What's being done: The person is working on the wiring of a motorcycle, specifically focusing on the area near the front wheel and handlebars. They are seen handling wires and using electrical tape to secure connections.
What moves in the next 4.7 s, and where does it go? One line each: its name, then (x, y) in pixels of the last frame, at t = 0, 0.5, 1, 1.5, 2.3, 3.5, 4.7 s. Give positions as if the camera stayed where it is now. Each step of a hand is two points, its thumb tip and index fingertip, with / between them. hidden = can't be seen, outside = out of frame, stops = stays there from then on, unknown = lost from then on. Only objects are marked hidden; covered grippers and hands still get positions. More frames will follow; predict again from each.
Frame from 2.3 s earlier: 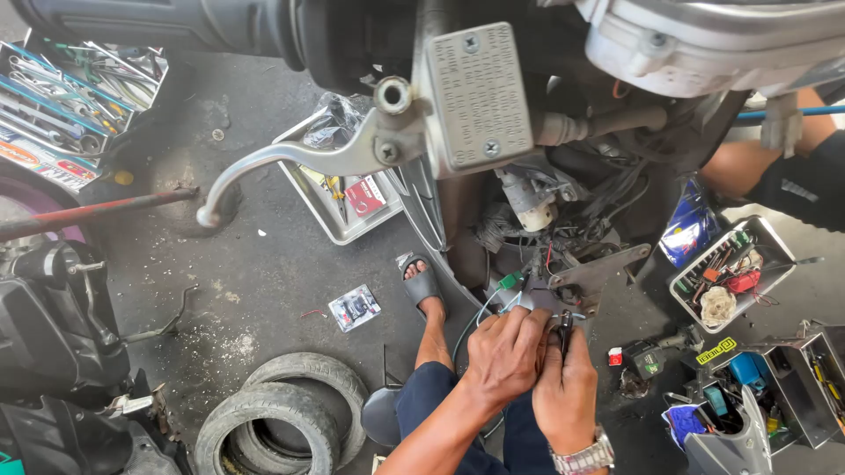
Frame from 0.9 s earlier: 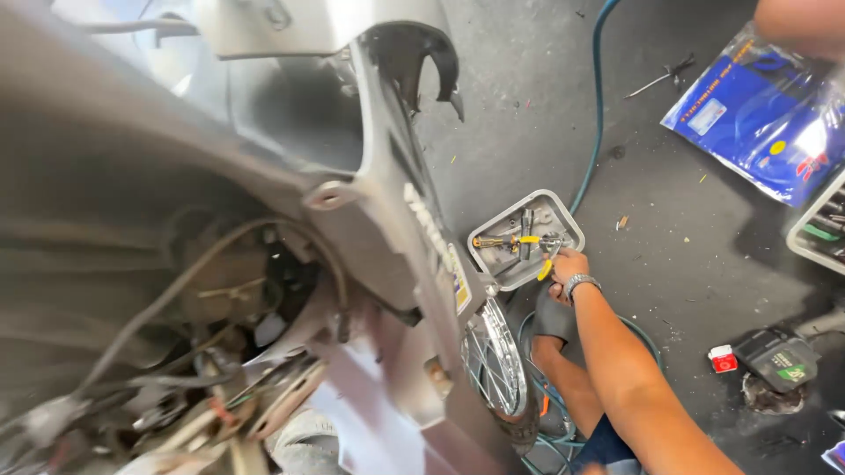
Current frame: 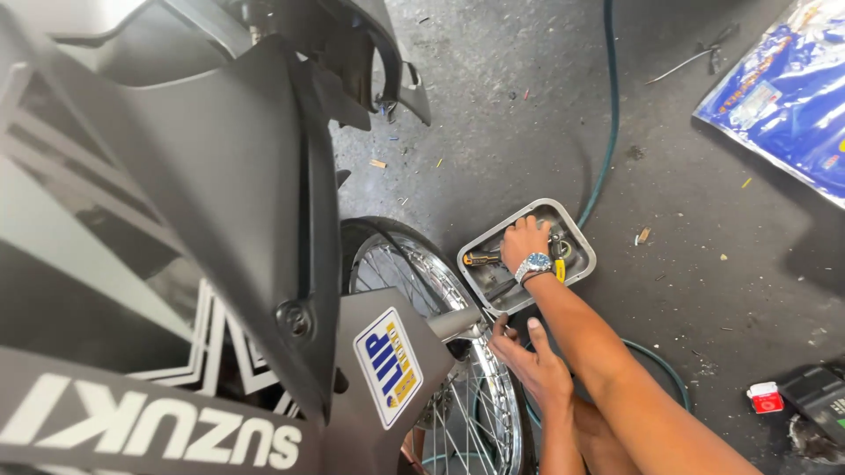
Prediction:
black electrical tape roll: hidden (572, 250) (650, 410) hidden hidden hidden outside
yellow-handled metal tool: (557, 259) (539, 246) (539, 246) (539, 246) hidden hidden hidden
left hand: (529, 325)/(511, 321) (537, 335)/(526, 325) outside/(596, 402) unknown
right hand: (500, 242)/(513, 239) (575, 267)/(576, 255) (665, 446)/(657, 423) unknown

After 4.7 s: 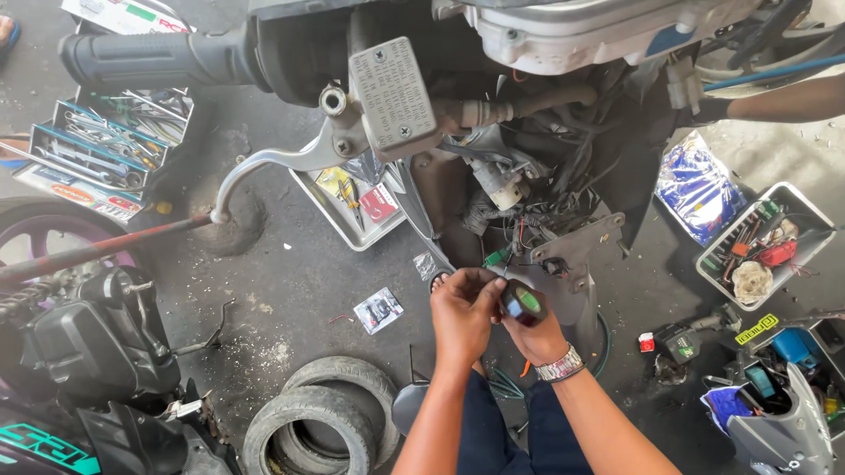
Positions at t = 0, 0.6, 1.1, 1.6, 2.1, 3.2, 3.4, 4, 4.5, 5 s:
black electrical tape roll: (523, 303) hidden hidden hidden hidden hidden hidden (526, 279) (517, 281) (508, 283)
wires with green connector: (495, 259) (495, 259) (496, 259) (494, 256) (495, 258) (491, 262) (495, 262) (492, 256) (494, 265) (507, 272)
left hand: (505, 286)/(501, 285) (508, 275)/(503, 275) (510, 270)/(507, 271) (504, 269)/(499, 267) (502, 267)/(499, 265) (487, 268)/(498, 271) (490, 265)/(484, 263) (524, 279)/(499, 268) (492, 274)/(494, 279) (486, 281)/(483, 264)
right hand: (496, 311)/(498, 300) (490, 293)/(486, 293) (485, 297)/(485, 297) (486, 296)/(484, 294) (490, 302)/(489, 299) (513, 289)/(499, 297) (511, 292)/(504, 300) (501, 298)/(500, 302) (507, 301)/(501, 302) (501, 296)/(500, 299)

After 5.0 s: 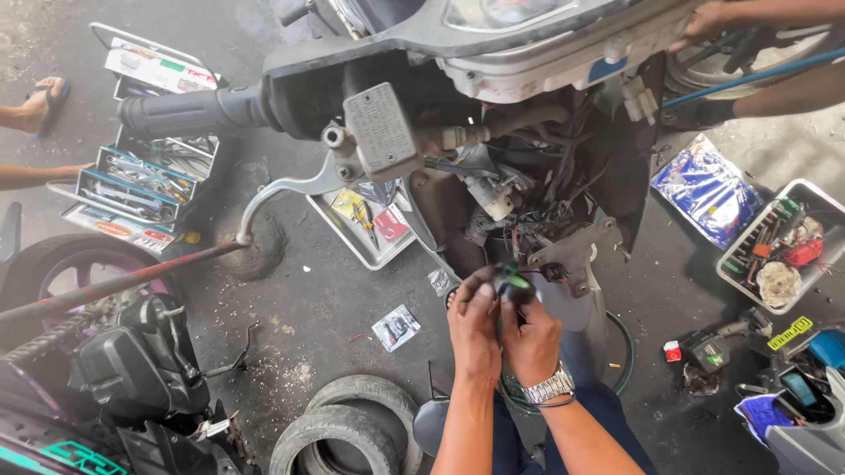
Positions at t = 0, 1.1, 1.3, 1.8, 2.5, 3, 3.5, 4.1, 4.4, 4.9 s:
black electrical tape roll: (512, 282) (491, 271) (482, 270) (474, 268) (473, 268) (471, 266) (482, 275) (477, 269) (477, 269) (495, 271)
wires with green connector: (508, 270) (499, 270) (498, 268) (490, 258) (490, 259) (491, 257) (511, 269) stops
left hand: (489, 281)/(487, 265) (519, 286)/(503, 257) (510, 280)/(490, 255) (503, 261)/(488, 248) (499, 262)/(476, 243) (499, 263)/(478, 247) (520, 293)/(468, 251) (507, 276)/(482, 252) (506, 276)/(483, 252) (521, 286)/(499, 246)
right hand: (507, 295)/(507, 298) (505, 307)/(506, 324) (503, 306)/(500, 315) (514, 270)/(519, 270) (598, 308)/(590, 301) (495, 283)/(493, 295) (507, 292)/(496, 302) (517, 276)/(518, 280) (532, 290)/(539, 282) (538, 265)/(543, 247)

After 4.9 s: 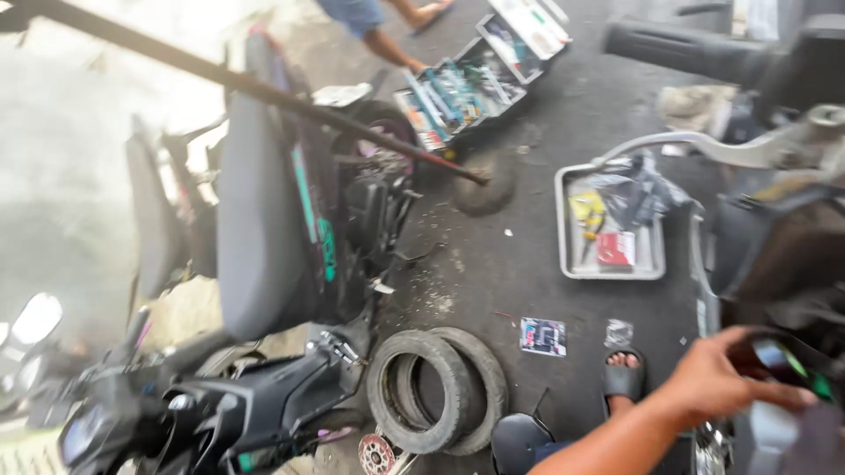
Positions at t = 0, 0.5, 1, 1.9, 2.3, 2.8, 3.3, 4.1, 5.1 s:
black electrical tape roll: (768, 362) (760, 366) (757, 368) (766, 375) (738, 344) (734, 349) (785, 398) (720, 350) (756, 345)
wires with green connector: (795, 372) (804, 375) (773, 371) (765, 373) (754, 354) (754, 357) (761, 356) (755, 351) (779, 375)
left hand: (805, 397)/(788, 345) (797, 407)/(772, 341) (737, 373)/(752, 338) (796, 417)/(766, 358) (763, 379)/(753, 338) (762, 380)/(733, 330) (796, 398)/(787, 383) (746, 352)/(741, 337) (771, 376)/(754, 342)

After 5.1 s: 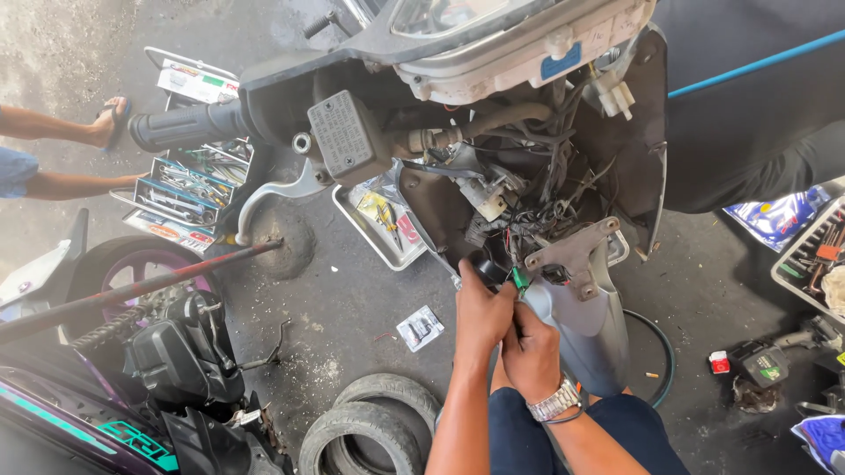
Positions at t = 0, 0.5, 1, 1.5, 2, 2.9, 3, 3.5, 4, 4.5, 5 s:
black electrical tape roll: (488, 272) (481, 288) (530, 301) (478, 279) (485, 279) (484, 269) (484, 268) (484, 262) (497, 284) (480, 263) (483, 288)
left hand: (507, 290)/(489, 269) (502, 299)/(475, 270) (509, 288)/(507, 287) (506, 287)/(498, 278) (509, 288)/(502, 276) (511, 284)/(487, 246) (509, 282)/(480, 246) (498, 261)/(478, 247) (525, 287)/(501, 261) (505, 279)/(453, 250) (490, 302)/(467, 266)
right hand: (507, 318)/(507, 327) (507, 315)/(505, 315) (496, 313)/(497, 308) (540, 326)/(554, 315) (514, 314)/(520, 298) (518, 262)/(518, 258) (516, 265)/(517, 258) (515, 267)/(519, 256) (508, 269)/(515, 255) (513, 269)/(513, 256) (510, 274)/(514, 262)

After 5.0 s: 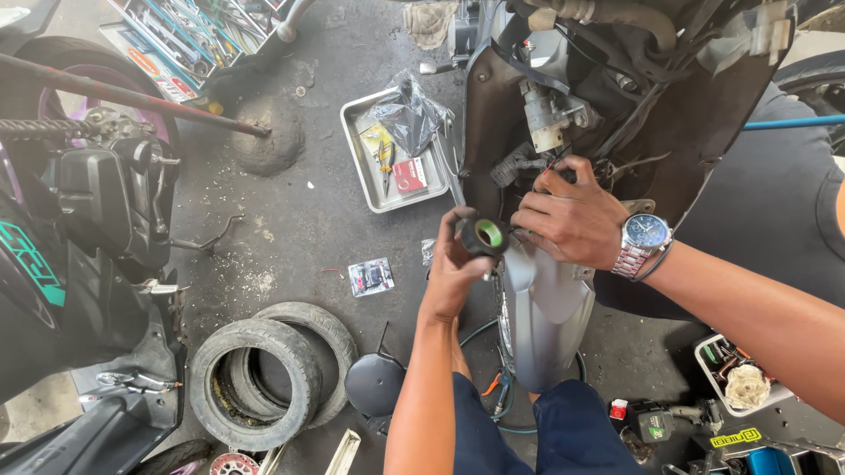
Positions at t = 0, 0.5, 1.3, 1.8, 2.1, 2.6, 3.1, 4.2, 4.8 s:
black electrical tape roll: (483, 236) (488, 216) (506, 244) (494, 229) (475, 245) (483, 231) (491, 279) (487, 262) (512, 264)
left hand: (487, 250)/(474, 211) (499, 242)/(472, 193) (516, 260)/(498, 212) (500, 242)/(490, 205) (463, 263)/(460, 221) (506, 258)/(468, 204) (446, 269)/(467, 225) (503, 265)/(492, 243) (496, 261)/(491, 261)
right hand: (519, 231)/(529, 220) (514, 229)/(523, 222) (511, 233)/(524, 228) (514, 244)/(523, 238) (505, 241)/(513, 234) (504, 249)/(517, 242) (501, 249)/(516, 244) (501, 251)/(513, 248) (514, 282)/(526, 267)

